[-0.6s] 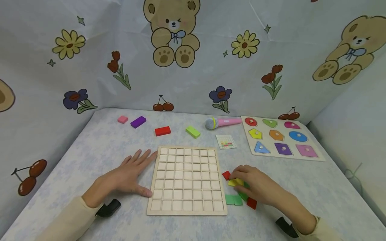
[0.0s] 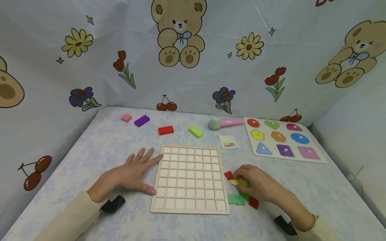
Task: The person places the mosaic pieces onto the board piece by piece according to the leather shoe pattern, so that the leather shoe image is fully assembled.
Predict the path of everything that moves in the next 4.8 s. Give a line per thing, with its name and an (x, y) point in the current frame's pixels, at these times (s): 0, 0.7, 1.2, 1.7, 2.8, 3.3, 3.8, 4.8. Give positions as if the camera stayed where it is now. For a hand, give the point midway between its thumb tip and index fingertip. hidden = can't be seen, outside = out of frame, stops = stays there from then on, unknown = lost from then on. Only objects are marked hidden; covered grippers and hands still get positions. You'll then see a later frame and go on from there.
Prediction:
yellow quarter-circle tile: (235, 182) (198, 169) (175, 172) stops
yellow quarter-circle tile: (257, 175) (257, 175) (257, 175) (257, 175) (257, 175) (257, 172) (256, 169) (202, 162)
right hand: (237, 185) (200, 172) (177, 174) (175, 178) (245, 173) (259, 176) (257, 171) (205, 164)

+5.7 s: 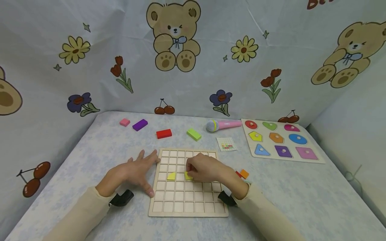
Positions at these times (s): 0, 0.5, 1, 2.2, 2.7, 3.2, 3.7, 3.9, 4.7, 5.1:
yellow square tile: hidden hidden hidden (240, 184) (230, 181) (200, 180) (179, 185) stops
right hand: (191, 175) (192, 178) (208, 178) (242, 190) (234, 185) (204, 183) (183, 187) (182, 189) (215, 183) (236, 178)

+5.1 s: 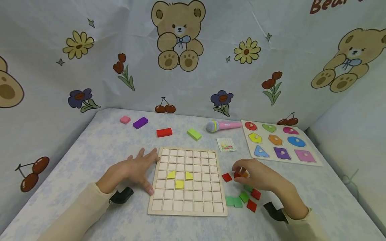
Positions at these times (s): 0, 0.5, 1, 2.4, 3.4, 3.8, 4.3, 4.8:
orange square tile: (245, 173) (244, 174) (244, 173) (177, 180) (170, 185) stops
right hand: (236, 178) (245, 175) (247, 175) (180, 183) (173, 188) (175, 188) (208, 186) (239, 181)

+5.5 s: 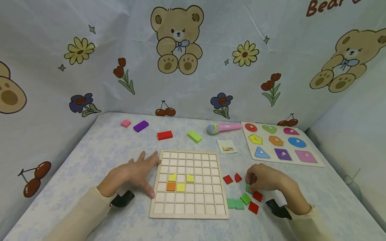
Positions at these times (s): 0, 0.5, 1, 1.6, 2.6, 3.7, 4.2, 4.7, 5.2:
green square tile: (249, 187) (241, 181) (203, 174) (175, 191) (170, 196) stops
right hand: (252, 189) (243, 181) (205, 173) (178, 188) (174, 202) (176, 194) (212, 181) (230, 181) (231, 181)

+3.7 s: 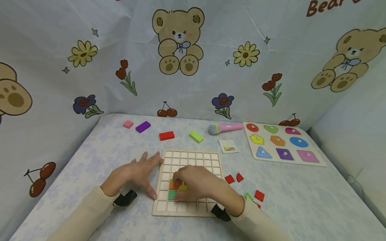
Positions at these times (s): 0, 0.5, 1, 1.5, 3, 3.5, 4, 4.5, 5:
red square tile: (230, 179) (230, 179) (230, 179) (229, 179) (182, 193) stops
right hand: (178, 194) (213, 181) (232, 181) (232, 181) (187, 195) (187, 198) (196, 196) (231, 193) (253, 194)

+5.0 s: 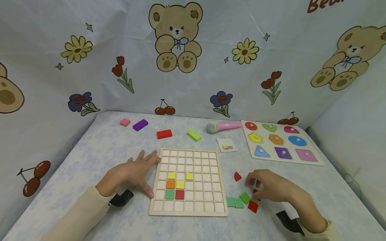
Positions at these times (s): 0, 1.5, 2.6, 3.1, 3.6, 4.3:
red square tile: (256, 193) (250, 182) (202, 178) (191, 188) (190, 193) (190, 195)
right hand: (251, 194) (251, 188) (204, 182) (195, 192) (192, 197) (191, 198)

